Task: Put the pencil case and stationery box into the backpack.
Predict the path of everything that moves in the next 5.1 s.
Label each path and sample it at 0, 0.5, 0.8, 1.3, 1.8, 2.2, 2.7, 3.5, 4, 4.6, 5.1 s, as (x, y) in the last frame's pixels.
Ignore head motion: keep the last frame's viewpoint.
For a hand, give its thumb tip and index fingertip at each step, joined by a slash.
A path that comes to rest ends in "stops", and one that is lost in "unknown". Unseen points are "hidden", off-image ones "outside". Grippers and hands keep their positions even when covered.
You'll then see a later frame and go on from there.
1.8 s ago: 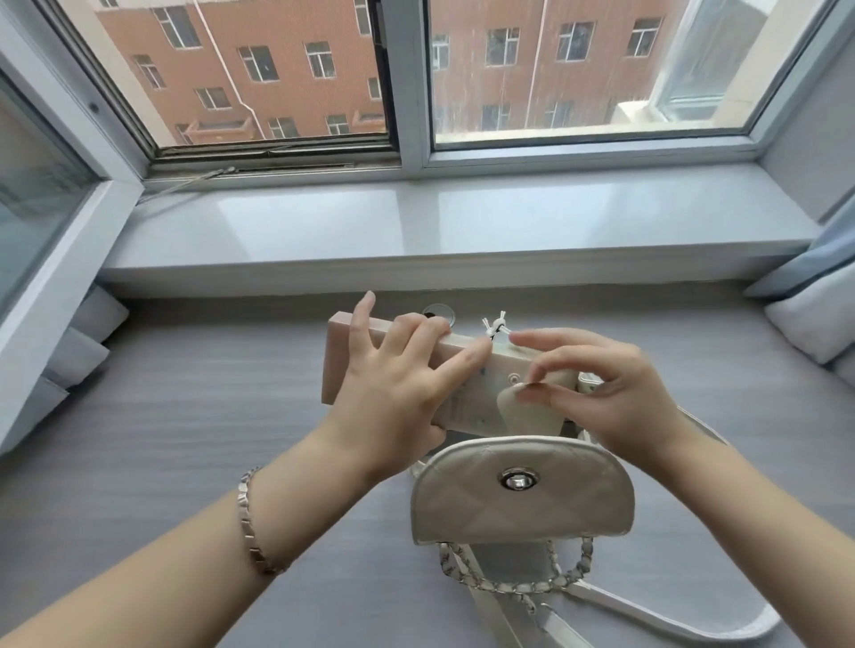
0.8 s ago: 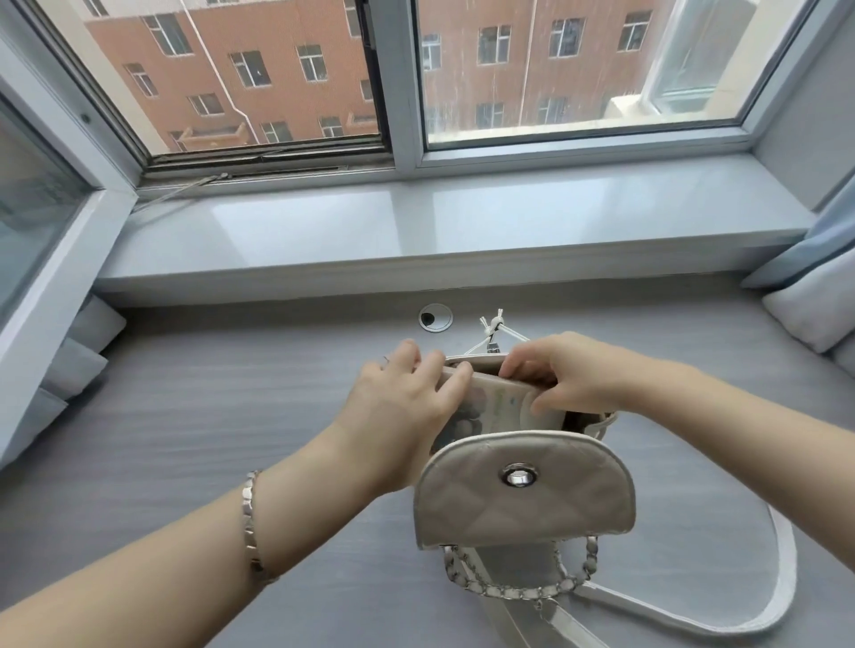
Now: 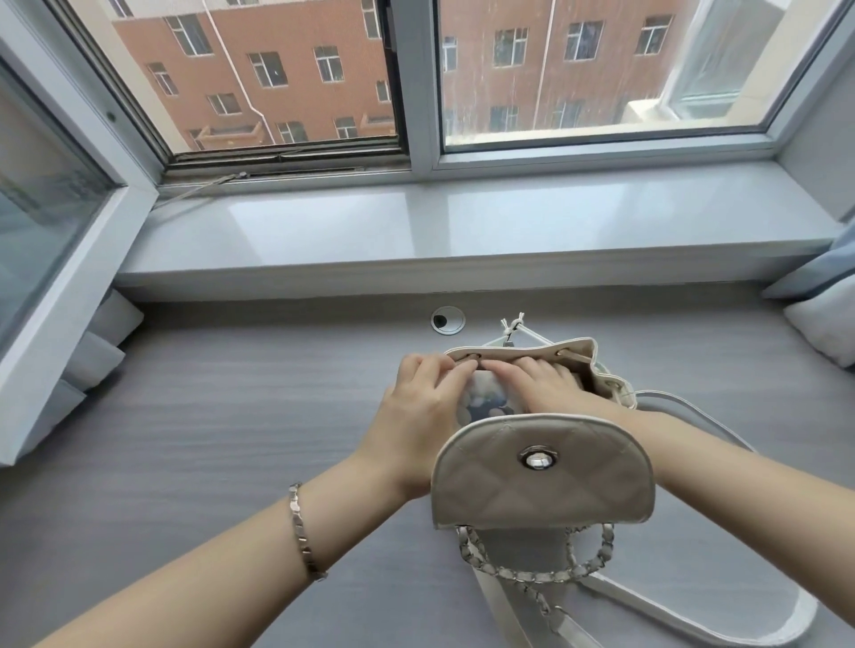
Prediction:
pink cartoon pencil case: (497, 398) (502, 391) (503, 391) (498, 388) (510, 410) (512, 445) (516, 421) (511, 427) (519, 430) (516, 508) hidden
white quilted mini backpack: (534, 434) (539, 426) (536, 421) (526, 427) (531, 451) (528, 466) (526, 458) (533, 456) (538, 456) (513, 481) (525, 469)
left hand: (499, 430)/(471, 356) (482, 404)/(468, 332) (461, 441)/(435, 357) (479, 419)/(454, 398) (456, 446)/(460, 398) (429, 440)/(471, 396) (449, 397)/(427, 443) (431, 405)/(457, 375) (433, 412)/(487, 352) (430, 472)/(453, 455) (490, 552)/(487, 514)
right hand: (474, 405)/(477, 353) (496, 411)/(479, 346) (504, 415)/(480, 345) (494, 406)/(471, 336) (499, 456)/(488, 356) (519, 492)/(489, 394) (516, 466)/(491, 372) (487, 457)/(492, 377) (543, 397)/(520, 394) (516, 342)/(504, 400) (526, 476)/(563, 535)

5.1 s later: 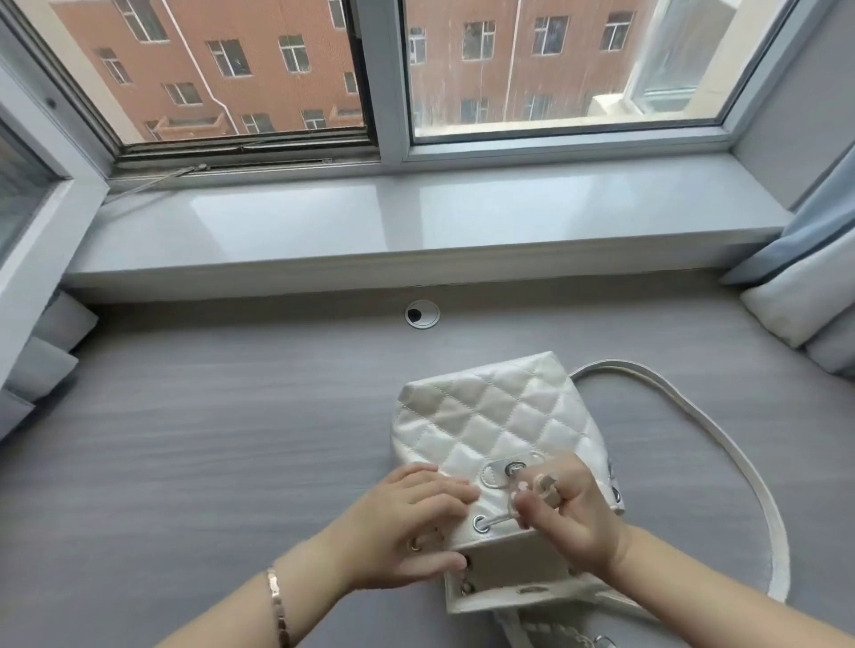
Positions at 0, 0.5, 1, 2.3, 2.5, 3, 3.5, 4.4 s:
white quilted mini backpack: (502, 461) (513, 470) (518, 470) (519, 483) (518, 483) (511, 480) (513, 483) (510, 477)
left hand: (471, 545)/(466, 508) (468, 552)/(588, 492) (469, 545)/(565, 483) (579, 454)/(530, 475) (588, 436)/(540, 438) (560, 445)/(518, 464) (601, 410)/(555, 435) (593, 503)/(530, 491)
right hand: (503, 468)/(541, 524) (517, 518)/(565, 550) (566, 527)/(595, 574) (529, 512)/(512, 523) (536, 498)/(503, 484) (510, 489)/(514, 498) (522, 503)/(533, 489) (506, 519)/(543, 559)

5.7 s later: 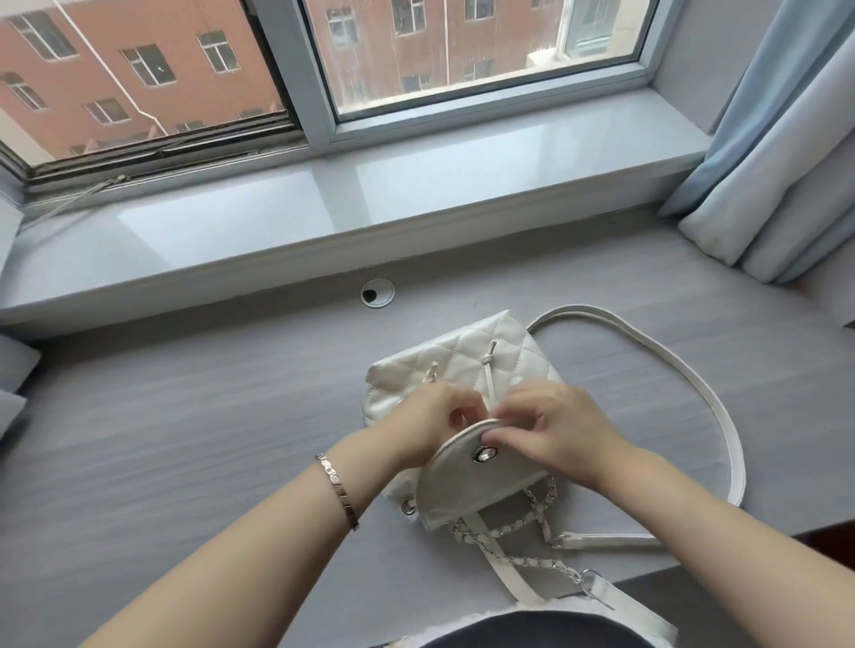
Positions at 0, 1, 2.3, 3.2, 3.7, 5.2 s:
white quilted mini backpack: (468, 412) (463, 397) (461, 396) (462, 404) (472, 404) (638, 352)
left hand: (485, 439)/(488, 434) (505, 441)/(478, 430) (489, 393)/(459, 380) (482, 392)/(472, 388) (422, 407)/(419, 412) (591, 359)/(574, 378)
right hand: (478, 433)/(481, 428) (486, 402)/(492, 400) (489, 423)/(485, 404) (492, 412)/(507, 435) (533, 371)/(530, 395) (709, 322)/(731, 319)

